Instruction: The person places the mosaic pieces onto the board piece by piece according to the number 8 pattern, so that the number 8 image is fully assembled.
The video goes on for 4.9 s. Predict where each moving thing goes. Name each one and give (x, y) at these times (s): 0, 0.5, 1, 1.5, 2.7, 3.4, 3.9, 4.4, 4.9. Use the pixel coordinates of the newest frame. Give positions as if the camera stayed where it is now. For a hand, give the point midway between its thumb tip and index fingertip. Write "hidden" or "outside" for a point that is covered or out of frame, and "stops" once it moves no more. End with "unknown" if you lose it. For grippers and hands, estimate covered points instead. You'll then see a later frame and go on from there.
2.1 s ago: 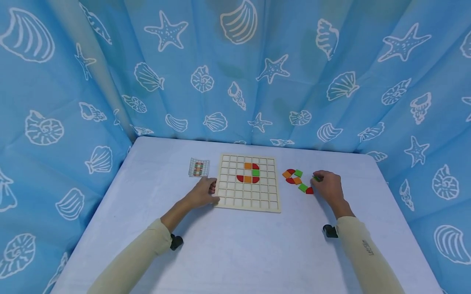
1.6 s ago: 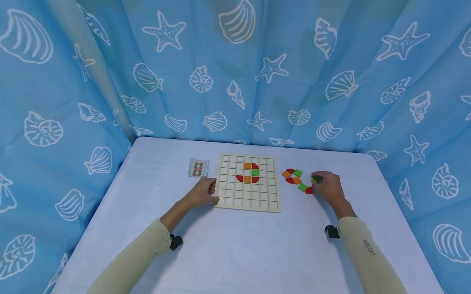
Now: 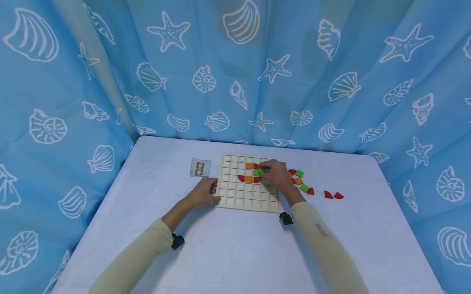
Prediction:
green square tile: (263, 169) (244, 171) stops
red quarter-circle tile: (292, 171) (292, 171) (292, 171) (292, 171) (291, 170) (292, 171) (289, 168) (263, 164) (243, 163)
right hand: (262, 168) (245, 168) (243, 168) (243, 168) (287, 169) (290, 171) (287, 169) (262, 164) (245, 162)

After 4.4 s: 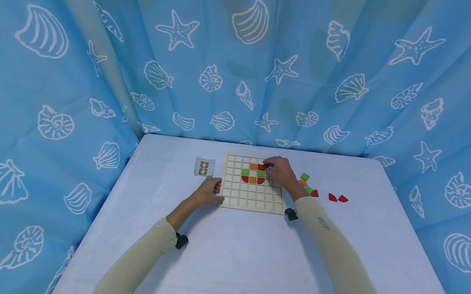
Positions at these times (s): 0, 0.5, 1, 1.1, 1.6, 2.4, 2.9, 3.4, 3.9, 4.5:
red quarter-circle tile: (267, 165) (248, 163) stops
orange square tile: (291, 177) (291, 177) (291, 177) (291, 177) (291, 177) (290, 176) (290, 176) (290, 176) (289, 176) (278, 170)
right hand: (266, 165) (249, 163) (248, 163) (248, 164) (247, 165) (286, 165) (292, 176) (289, 175) (288, 175) (277, 169)

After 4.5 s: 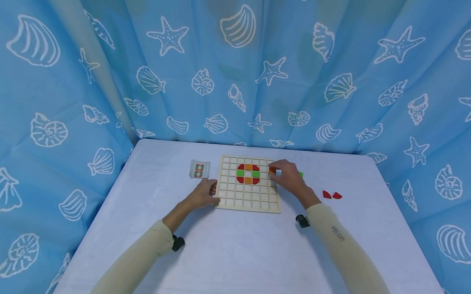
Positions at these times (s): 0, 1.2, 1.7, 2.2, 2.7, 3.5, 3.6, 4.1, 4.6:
orange square tile: (272, 170) (247, 186) stops
right hand: (271, 169) (247, 186) (247, 186) (258, 179) (307, 176) (331, 191) stops

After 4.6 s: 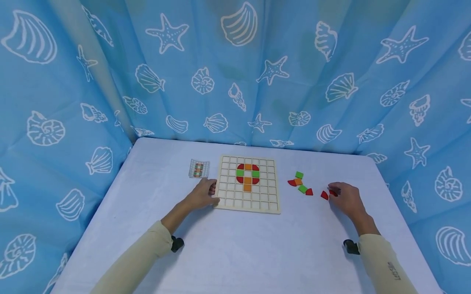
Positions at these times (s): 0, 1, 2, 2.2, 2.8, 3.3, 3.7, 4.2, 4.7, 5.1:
red quarter-circle tile: (333, 191) (328, 189) (272, 181) (263, 184) (257, 186) stops
right hand: (328, 190) (325, 188) (270, 180) (262, 183) (255, 184) (254, 186) (262, 182) (293, 175) (297, 180) (299, 173)

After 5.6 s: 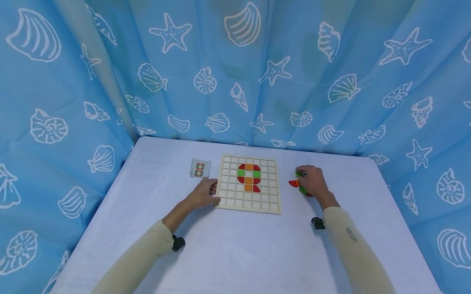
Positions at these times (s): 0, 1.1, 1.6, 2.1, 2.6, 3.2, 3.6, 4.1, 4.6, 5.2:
green square tile: (299, 173) (278, 176) (258, 192) (256, 193) stops
right hand: (298, 173) (276, 176) (257, 190) (255, 192) (255, 193) (261, 191) (296, 183) (319, 192) (317, 195) (318, 196)

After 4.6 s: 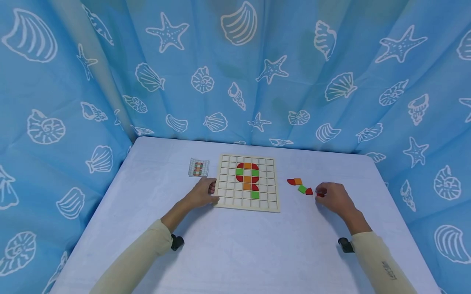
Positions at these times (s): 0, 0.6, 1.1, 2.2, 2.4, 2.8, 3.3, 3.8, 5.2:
red quarter-circle tile: (320, 194) (321, 195) (314, 189) (256, 202) stops
right hand: (315, 193) (316, 194) (311, 189) (254, 201) (253, 202) (253, 202) (252, 200) (286, 177) (289, 176)

